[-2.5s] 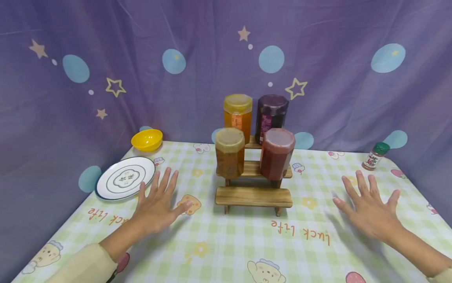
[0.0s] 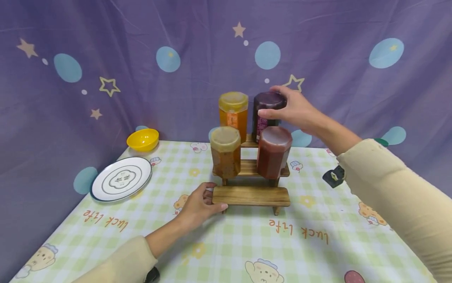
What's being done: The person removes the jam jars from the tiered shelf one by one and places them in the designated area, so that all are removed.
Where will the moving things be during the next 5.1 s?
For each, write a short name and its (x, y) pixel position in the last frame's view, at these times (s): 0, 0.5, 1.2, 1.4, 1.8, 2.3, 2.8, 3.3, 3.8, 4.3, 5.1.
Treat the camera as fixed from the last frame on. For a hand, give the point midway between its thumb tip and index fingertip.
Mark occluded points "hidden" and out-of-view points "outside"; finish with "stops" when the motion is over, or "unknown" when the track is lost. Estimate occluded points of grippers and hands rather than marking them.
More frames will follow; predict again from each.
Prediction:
dark purple jam jar: (268, 112) (268, 113) (283, 106) (292, 105) (315, 109) (326, 132) (321, 153) (316, 166) (316, 170) (316, 170) (311, 172)
right hand: (259, 101) (258, 102) (274, 93) (283, 90) (307, 93) (320, 117) (315, 141) (312, 154) (310, 159) (310, 159) (303, 119)

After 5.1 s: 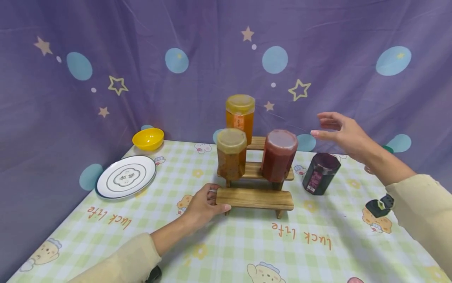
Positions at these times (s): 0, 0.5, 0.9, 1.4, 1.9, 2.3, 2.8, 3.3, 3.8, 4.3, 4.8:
orange jam jar: (240, 116) (240, 116) (240, 116) (240, 116) (240, 116) (240, 116) (242, 112) (262, 106) (289, 101) (328, 103) (352, 118)
right hand: (309, 123) (288, 109) (269, 103) (249, 98) (231, 104) (229, 109) (231, 103) (251, 95) (280, 88) (326, 89) (351, 103)

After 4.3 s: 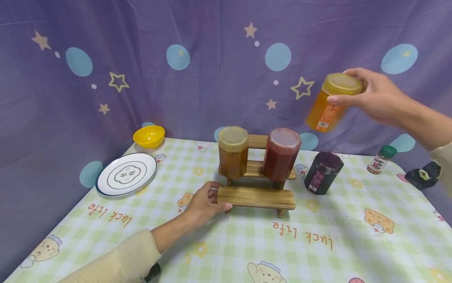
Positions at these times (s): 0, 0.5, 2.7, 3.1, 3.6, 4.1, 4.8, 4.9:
orange jam jar: (333, 103) (357, 119) hidden (371, 180) stops
right hand: (330, 88) (356, 103) unknown

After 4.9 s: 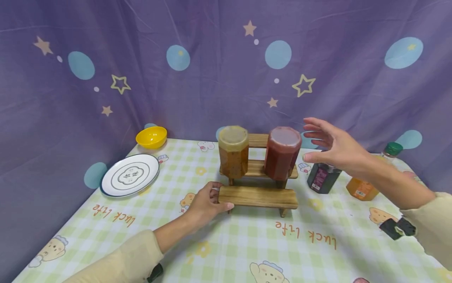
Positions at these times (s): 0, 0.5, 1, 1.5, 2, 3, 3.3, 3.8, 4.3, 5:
red jam jar: (282, 153) (283, 153) (282, 153) (284, 153) (307, 149) (333, 174) (338, 190) (342, 198) (342, 203) (341, 204)
right hand: (297, 137) (275, 139) (271, 140) (273, 139) (301, 134) (327, 159) (332, 175) (337, 183) (335, 188) (337, 189)

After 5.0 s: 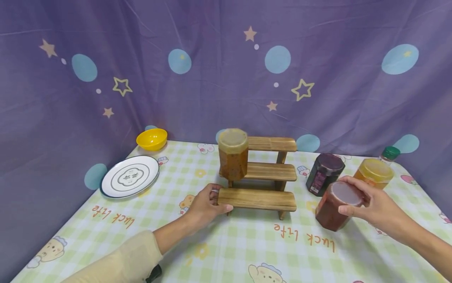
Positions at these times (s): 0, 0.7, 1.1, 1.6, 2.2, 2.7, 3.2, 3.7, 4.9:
amber seeded jam jar: (233, 154) (233, 154) (233, 154) (233, 154) (234, 153) (233, 153) (240, 155) (271, 157) (368, 160)
right hand: (335, 191) (319, 171) (287, 154) (259, 145) (224, 139) (222, 143) (227, 145) (260, 144) (366, 146)

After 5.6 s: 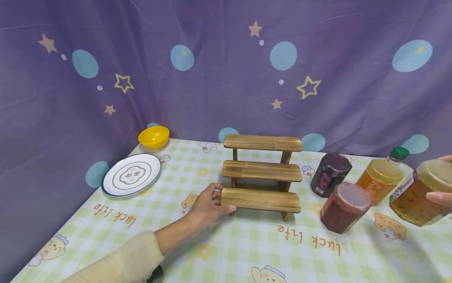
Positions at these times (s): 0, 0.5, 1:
amber seeded jam jar: (394, 194) (404, 212) (394, 219)

